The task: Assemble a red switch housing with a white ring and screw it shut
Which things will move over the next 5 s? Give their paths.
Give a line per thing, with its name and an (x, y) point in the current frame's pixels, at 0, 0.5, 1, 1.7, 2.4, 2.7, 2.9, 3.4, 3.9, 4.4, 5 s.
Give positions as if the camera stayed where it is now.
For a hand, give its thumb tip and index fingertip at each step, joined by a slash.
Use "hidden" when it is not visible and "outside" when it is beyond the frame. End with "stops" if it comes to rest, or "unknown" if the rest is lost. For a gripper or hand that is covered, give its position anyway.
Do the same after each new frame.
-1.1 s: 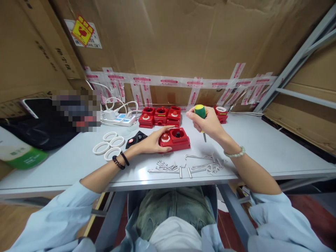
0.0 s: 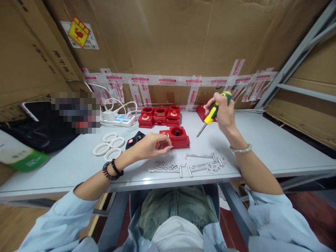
green and yellow screwdriver: (214, 112) (208, 112) (196, 129) (204, 142) stops
red housing cover with button: (175, 134) (175, 134) (174, 134) (175, 123) (189, 113) (187, 113) (187, 114) (189, 113) (189, 112) (188, 120) (186, 123)
white plastic ring: (117, 142) (117, 142) (117, 142) (117, 142) hidden hidden hidden hidden (115, 140) (177, 115) (176, 121)
small silver screw: (172, 148) (173, 159) hidden hidden hidden hidden hidden hidden hidden hidden hidden
left hand: (170, 147)/(169, 148) (173, 160)/(172, 161) (175, 141)/(174, 124) (176, 128)/(170, 115) (135, 137)/(132, 137) (136, 141)/(132, 142) (134, 140)/(132, 142) (132, 137)/(130, 136) (124, 142)/(119, 142) (178, 120)/(173, 123) (179, 129)/(177, 111)
right hand: (214, 90)/(210, 107) (194, 108)/(203, 115) (191, 133)/(195, 132) (179, 138)/(171, 113) (183, 124)/(185, 109) (183, 128)/(185, 108) (183, 128)/(185, 109) (183, 126)/(187, 109) (185, 127)/(187, 106) (181, 135)/(184, 111) (177, 141)/(182, 117)

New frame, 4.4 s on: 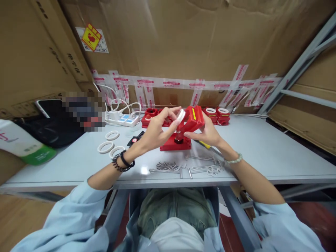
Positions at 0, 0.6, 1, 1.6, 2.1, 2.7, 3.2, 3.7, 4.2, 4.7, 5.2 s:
red housing cover with button: (191, 122) (189, 125) (190, 125) (188, 126) (189, 130) (188, 130) (189, 129) (191, 129) (187, 130) (191, 130) (195, 131)
white plastic ring: (180, 117) (179, 122) (179, 122) (177, 123) (181, 124) (179, 123) (181, 124) (181, 123) (179, 123) (181, 127) (184, 125)
left hand: (181, 122)/(176, 124) (181, 130)/(180, 113) (181, 134)/(183, 111) (180, 129)/(180, 113) (180, 136)/(185, 114) (182, 132)/(181, 111) (180, 132)/(184, 116) (182, 134)/(186, 118) (180, 132)/(182, 114) (183, 138)/(186, 121) (181, 134)/(191, 120)
right hand: (183, 136)/(187, 114) (179, 141)/(185, 119) (180, 141)/(184, 117) (180, 142)/(182, 119) (186, 136)/(181, 124) (187, 128)/(183, 126) (188, 126)/(183, 126) (191, 118)/(183, 129) (188, 123)/(180, 127) unknown

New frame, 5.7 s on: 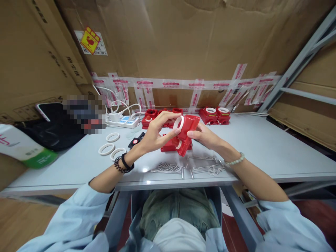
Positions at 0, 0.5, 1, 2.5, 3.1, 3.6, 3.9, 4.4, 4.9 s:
red housing cover with button: (186, 133) (191, 120) (184, 122) (195, 110) (194, 110) (193, 110) (193, 110) stops
white plastic ring: (178, 125) (189, 110) (190, 116) (204, 104) (203, 105) (202, 105) (202, 106) stops
black plate with red dot: (134, 142) (134, 142) hidden (181, 133) (181, 132) (179, 130) (158, 128) (143, 139) (137, 145)
left hand: (180, 132)/(183, 116) (184, 138)/(180, 112) (178, 139)/(175, 115) (184, 132)/(184, 132) (184, 137)/(184, 131) (183, 135)/(180, 130) (161, 133)/(157, 128) (149, 142)/(148, 136) (184, 137)/(183, 132)
right hand: (186, 133)/(180, 129) (187, 125)/(184, 114) (187, 133)/(190, 113) (197, 115)/(203, 105) (196, 117)/(202, 106) (195, 117)/(202, 106) (194, 117)/(201, 106) stops

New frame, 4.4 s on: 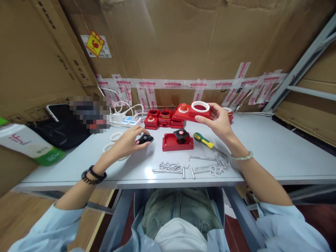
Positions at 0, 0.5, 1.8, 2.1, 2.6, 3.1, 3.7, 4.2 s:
black plate with red dot: (145, 139) (138, 143) stops
left hand: (151, 142)/(150, 136) (185, 137)/(184, 132) (137, 128)/(134, 127) (142, 131)/(138, 128) (137, 133)/(132, 130) (170, 134)/(171, 127) (183, 134)/(183, 128) (183, 136)/(182, 129)

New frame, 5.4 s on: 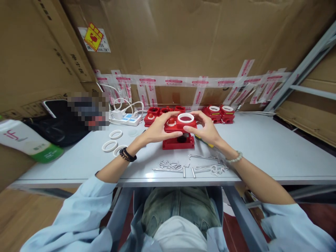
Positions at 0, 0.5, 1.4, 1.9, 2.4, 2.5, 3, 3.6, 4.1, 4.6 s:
green and yellow screwdriver: (209, 144) (209, 144) (209, 144) (209, 144) (209, 144) (209, 144) (209, 144) (216, 120) (187, 138) (183, 141)
red housing cover with button: (180, 124) (178, 129) (178, 134) (178, 134) (178, 134) (179, 135) (179, 135) (179, 135) (176, 135) (175, 135)
white plastic ring: (185, 118) (184, 124) (182, 130) stops
left hand: (181, 133)/(180, 113) (182, 138)/(181, 121) (180, 144)/(183, 127) (180, 145)/(182, 129) (182, 147)/(180, 130) (182, 147)/(180, 131) (181, 147)/(180, 131) (181, 147)/(179, 132) stops
right hand: (183, 129)/(188, 116) (182, 138)/(182, 130) (185, 139)/(182, 134) (186, 140)/(183, 136) (187, 141)/(185, 136) (186, 141)/(185, 136) (194, 132)/(195, 125) (210, 116)/(216, 112) (182, 128)/(191, 126) (177, 132)/(185, 130)

